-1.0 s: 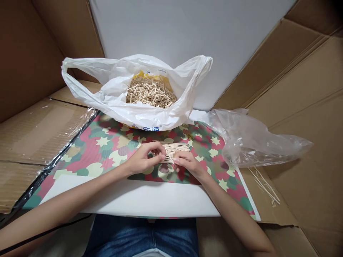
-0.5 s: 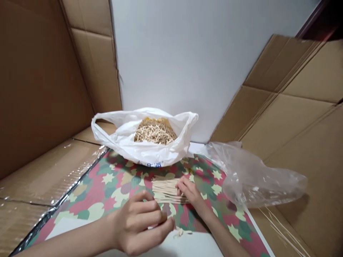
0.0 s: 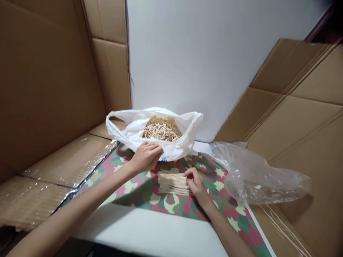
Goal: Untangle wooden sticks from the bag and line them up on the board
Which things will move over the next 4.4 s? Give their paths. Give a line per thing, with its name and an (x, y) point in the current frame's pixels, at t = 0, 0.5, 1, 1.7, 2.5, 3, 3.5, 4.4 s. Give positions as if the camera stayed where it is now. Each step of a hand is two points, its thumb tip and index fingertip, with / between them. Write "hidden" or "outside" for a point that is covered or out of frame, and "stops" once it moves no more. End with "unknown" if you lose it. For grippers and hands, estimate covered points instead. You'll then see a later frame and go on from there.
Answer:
thin bent wooden stick: hidden hidden hidden (186, 177) (176, 185) (176, 188) (175, 189) (171, 179)
left hand: (161, 152)/(159, 155) (165, 176)/(164, 176) (165, 176)/(164, 176) (168, 176)/(167, 179) (174, 184)/(178, 181) (175, 184)/(176, 183) (174, 184)/(174, 183) (169, 174)/(168, 174)
right hand: (187, 178)/(185, 177) (178, 187)/(178, 189) (179, 187)/(177, 189) (189, 181)/(189, 184) (180, 187)/(177, 187) (176, 185)/(172, 188) (175, 190)/(176, 193) (174, 191)/(176, 193)

